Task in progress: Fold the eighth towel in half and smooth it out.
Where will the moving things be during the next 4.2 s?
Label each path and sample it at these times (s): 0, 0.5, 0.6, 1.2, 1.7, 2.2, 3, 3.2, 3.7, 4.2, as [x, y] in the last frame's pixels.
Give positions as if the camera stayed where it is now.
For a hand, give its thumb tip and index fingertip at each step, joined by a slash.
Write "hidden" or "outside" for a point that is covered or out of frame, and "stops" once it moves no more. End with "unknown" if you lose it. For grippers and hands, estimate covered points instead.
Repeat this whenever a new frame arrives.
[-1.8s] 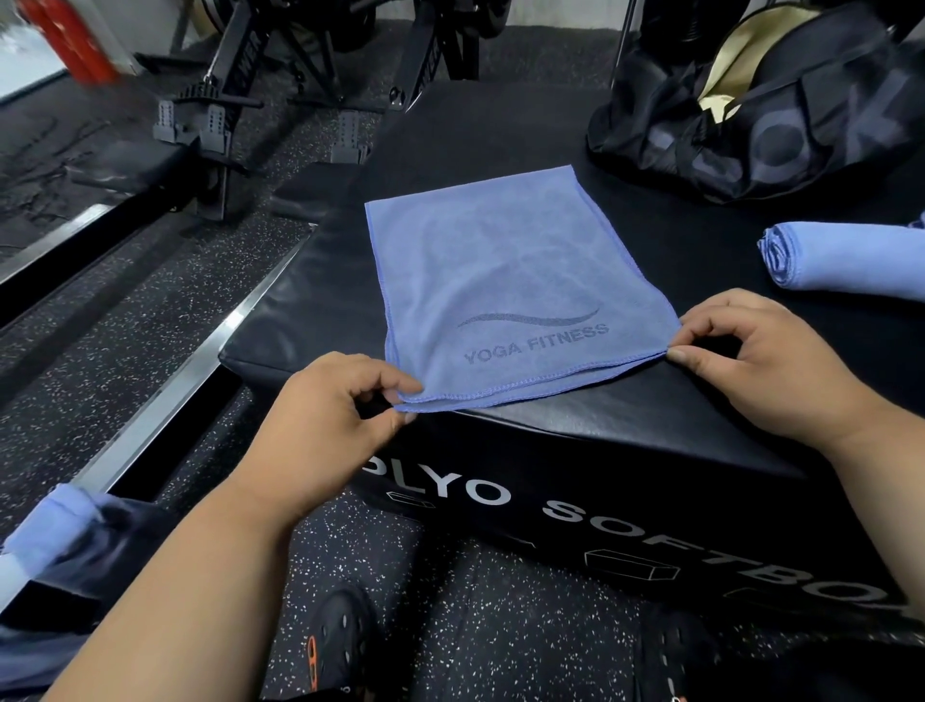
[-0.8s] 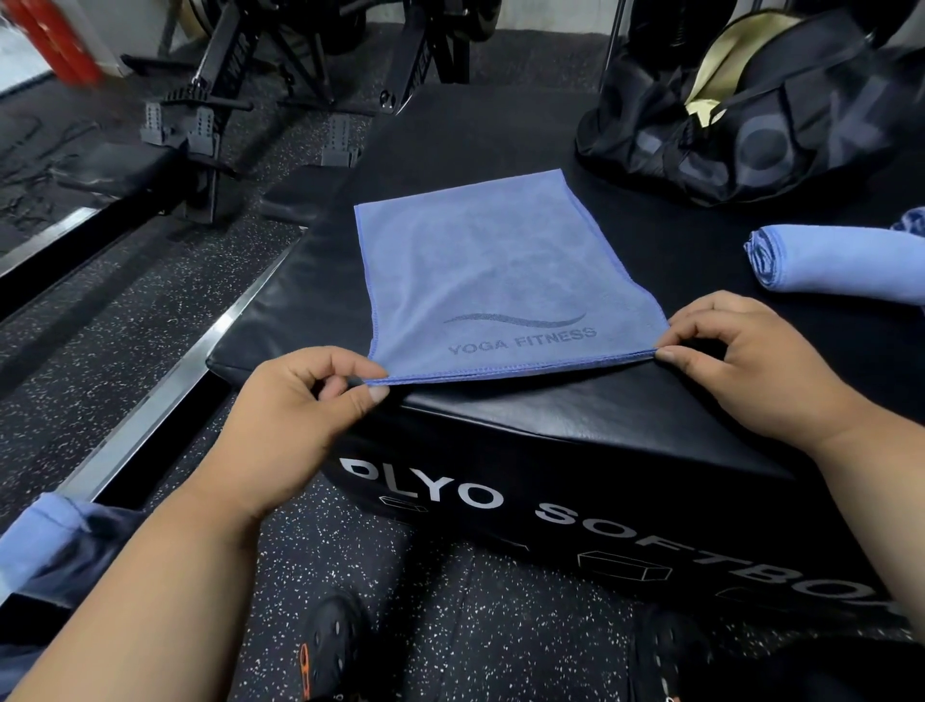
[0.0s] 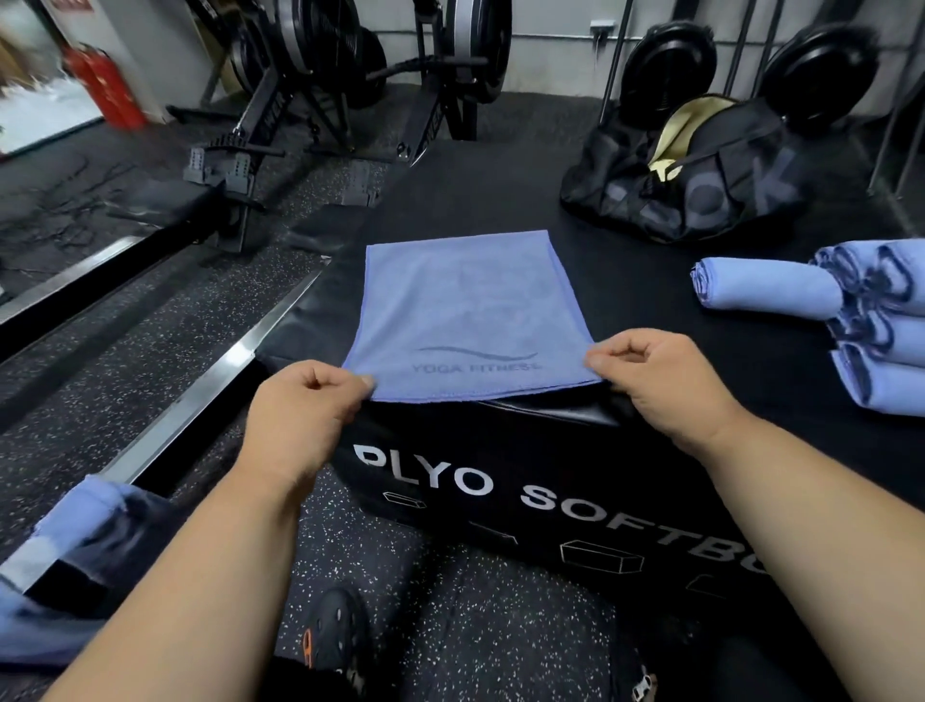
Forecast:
blue towel with YOGA FITNESS logo: [468, 318] [445, 415] [437, 475] outside outside hidden hidden hidden hidden hidden
left hand: [375, 379]/[359, 393] [318, 449]/[288, 424] [324, 463]/[287, 430] outside outside unknown
right hand: [588, 359]/[589, 363] [581, 410]/[587, 379] [557, 443]/[569, 409] outside/[447, 673] outside outside outside outside outside outside

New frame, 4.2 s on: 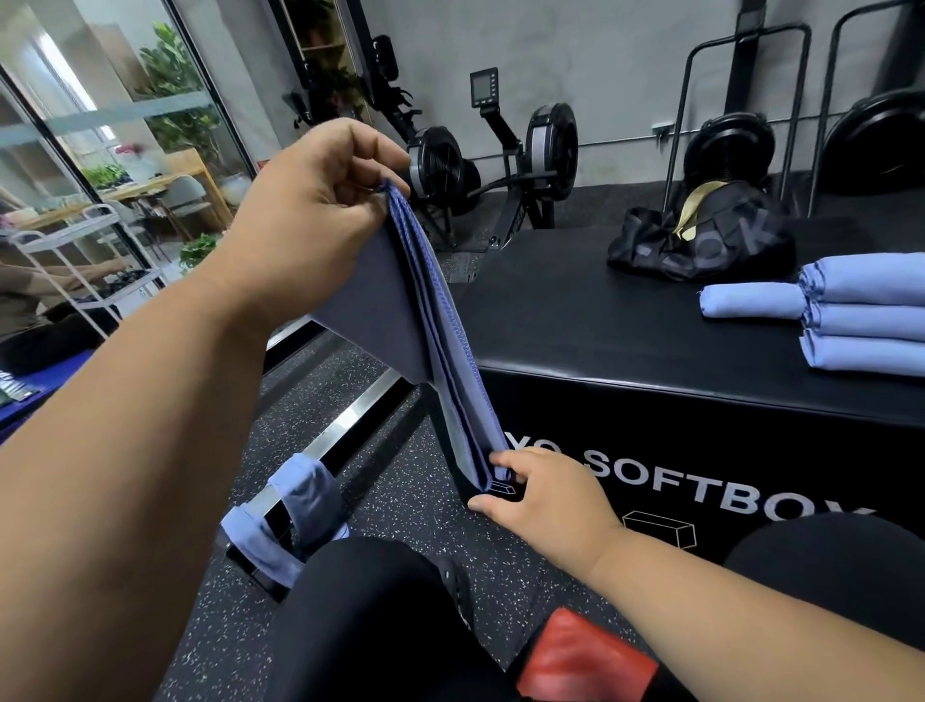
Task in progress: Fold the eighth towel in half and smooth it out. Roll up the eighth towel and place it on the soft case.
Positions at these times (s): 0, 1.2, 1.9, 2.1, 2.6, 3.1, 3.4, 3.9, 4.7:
blue towel with YOGA FITNESS logo: [412, 330] [519, 405] [573, 390] [581, 343] [535, 341] [540, 339] [541, 341] [544, 333] [529, 327]
left hand: [374, 200]/[397, 171] [374, 373]/[383, 345] [454, 370]/[460, 347] [471, 343]/[472, 324] [485, 358]/[484, 341] [491, 343]/[486, 353] [488, 343]/[485, 353] [488, 341]/[485, 351] [487, 344]/[481, 340]
right hand: [467, 498]/[487, 444] [645, 376]/[658, 371] [677, 347]/[676, 323] [667, 285]/[668, 264] [548, 296]/[545, 287] [539, 317]/[540, 297] [547, 308]/[547, 291] [567, 281]/[575, 280] [539, 335]/[535, 310]

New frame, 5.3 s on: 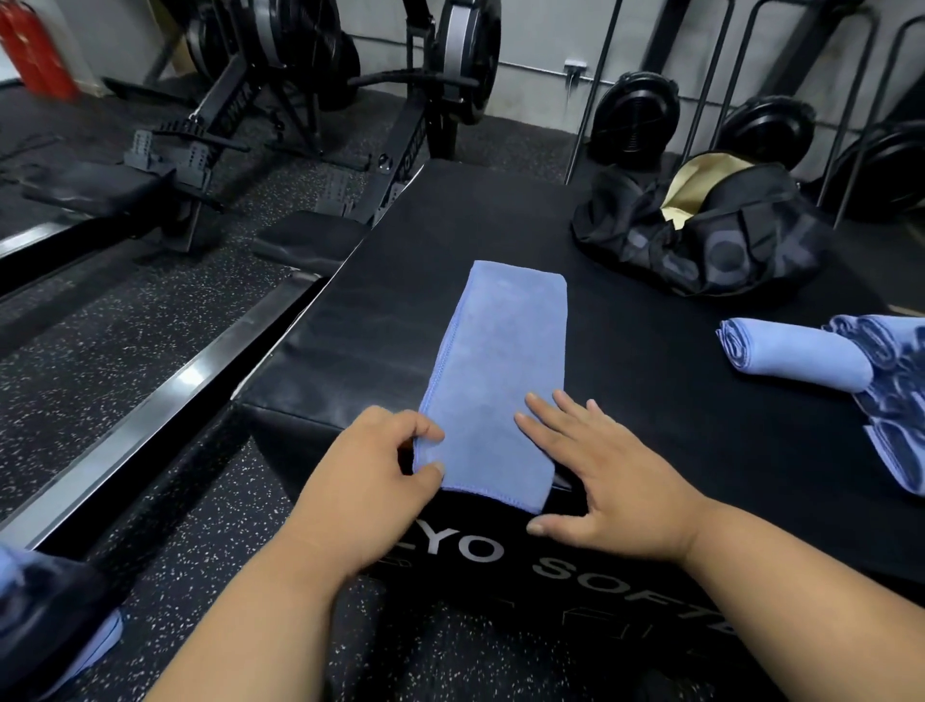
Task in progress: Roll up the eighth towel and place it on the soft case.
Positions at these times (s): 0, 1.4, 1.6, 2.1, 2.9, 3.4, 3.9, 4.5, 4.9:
blue towel with YOGA FITNESS logo: [496, 379] [525, 375] [530, 376] [525, 381] [522, 380] [528, 377] [526, 377] stops
left hand: [440, 467]/[444, 434] [484, 491]/[485, 449] [487, 432]/[474, 437] [475, 396]/[456, 430] [461, 400]/[447, 415] [465, 388]/[451, 402] [466, 394]/[471, 388] [514, 480]/[510, 406] [483, 428]/[493, 413]
right hand: [529, 522]/[520, 411] [579, 458]/[566, 457] [589, 454]/[576, 455] [576, 432]/[605, 458] [568, 421]/[595, 431] [579, 422]/[596, 426] [572, 421]/[561, 414] [549, 478]/[532, 432] [564, 447]/[545, 422]

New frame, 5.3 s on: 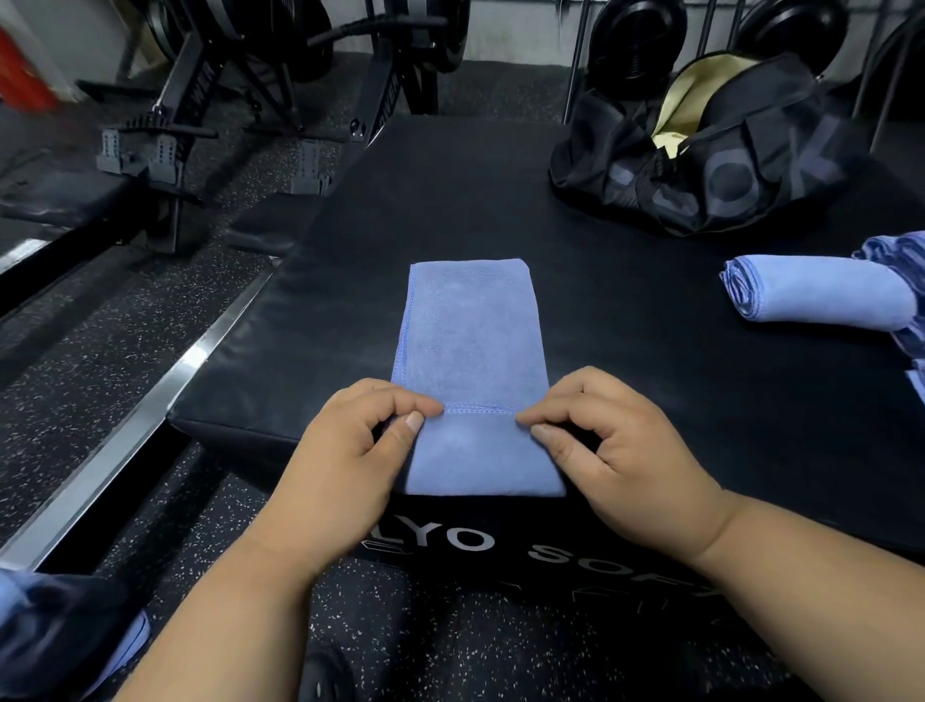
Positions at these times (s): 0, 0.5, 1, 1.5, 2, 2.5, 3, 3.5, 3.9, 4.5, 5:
blue towel with YOGA FITNESS logo: [474, 376] [480, 375] [471, 376] [470, 378] [475, 385] [471, 382] [467, 379] [470, 380] [472, 433] [491, 413] [486, 418]
left hand: [414, 415]/[440, 415] [415, 429]/[436, 416] [442, 543]/[458, 424] [415, 440]/[430, 429] [432, 429]/[420, 382] [413, 397]/[379, 374] [450, 468]/[447, 392] [434, 459]/[441, 393] [415, 408]/[412, 397] [441, 381]/[437, 348] [448, 400]/[449, 359]
right hand: [540, 426]/[522, 420] [534, 429]/[516, 427] [513, 524]/[501, 434] [544, 416]/[534, 372] [551, 392]/[541, 378] [540, 402]/[525, 380] [516, 445]/[503, 400] [515, 461]/[507, 387] [525, 395]/[534, 357] [517, 363]/[521, 363] [517, 384]/[504, 347]

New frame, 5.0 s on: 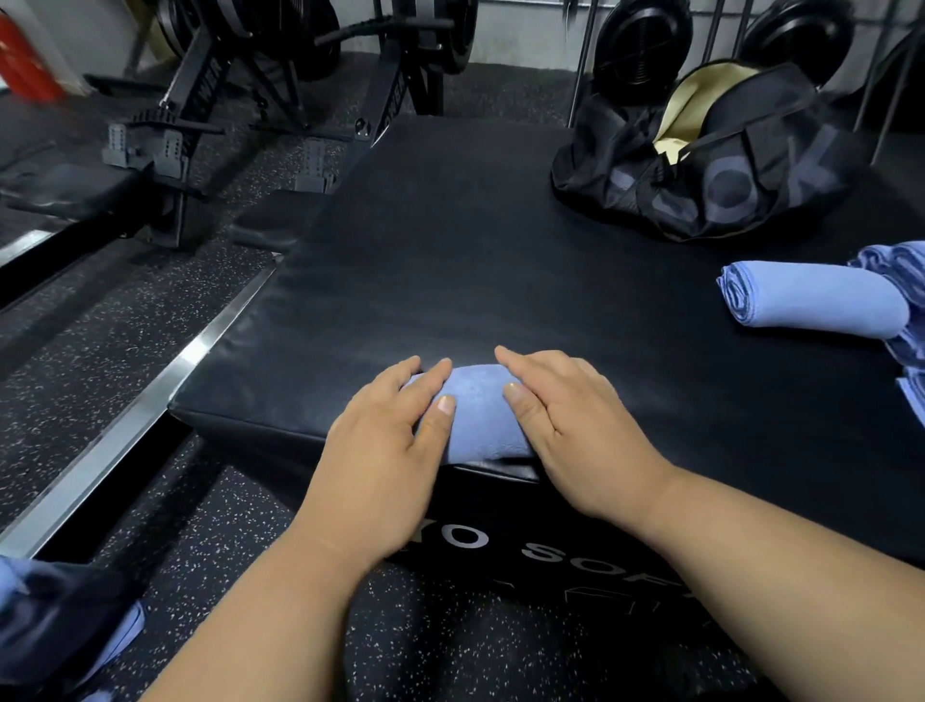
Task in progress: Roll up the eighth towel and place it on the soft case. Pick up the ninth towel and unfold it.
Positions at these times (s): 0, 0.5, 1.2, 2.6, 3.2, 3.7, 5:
blue towel with YOGA FITNESS logo: [481, 412] [510, 414] [703, 364] [790, 330] stops
blue microfiber towel: [64, 620] [64, 620] [64, 620] [64, 620] [64, 620] [64, 620] outside
left hand: [445, 395]/[447, 356] [509, 439]/[483, 352] [762, 475]/[732, 387] [544, 503]/[558, 455] outside [3, 685]/outside outside
right hand: [514, 381]/[502, 345] [543, 393]/[558, 391] [792, 395]/[770, 358] [609, 433]/[593, 382] [280, 550]/[259, 473] [167, 490]/[130, 422] [154, 484]/[148, 423]

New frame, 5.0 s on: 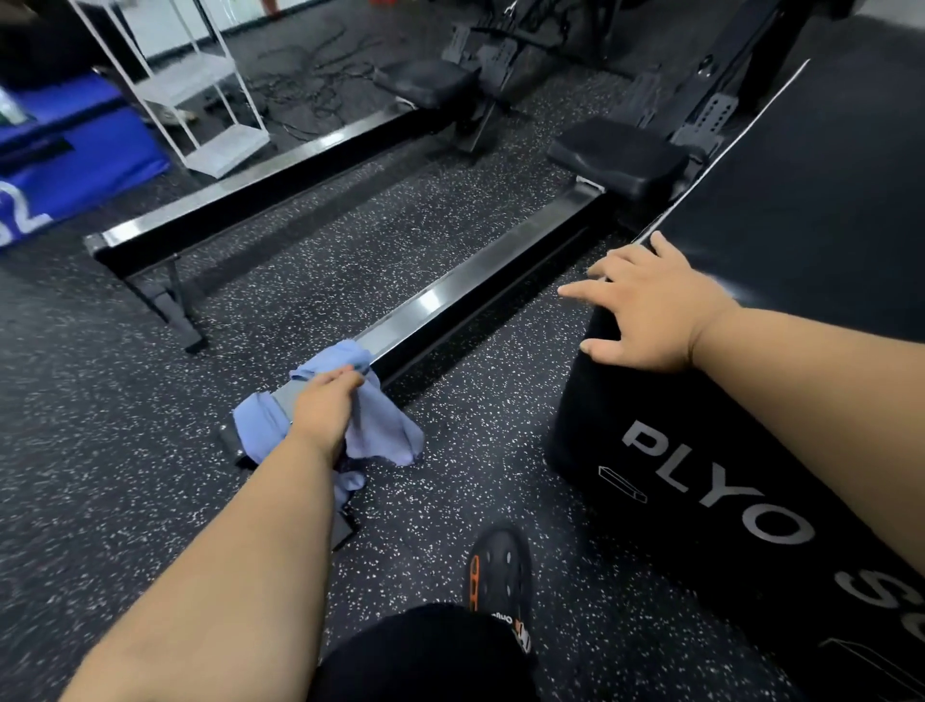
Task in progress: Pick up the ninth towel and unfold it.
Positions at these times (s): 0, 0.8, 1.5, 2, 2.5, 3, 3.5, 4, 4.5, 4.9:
blue microfiber towel: [364, 405] [719, 697] outside outside outside outside outside outside outside outside
left hand: [358, 381]/[368, 380] outside/[812, 659] unknown
right hand: [581, 346]/[564, 294] [845, 615]/[743, 611] outside unknown

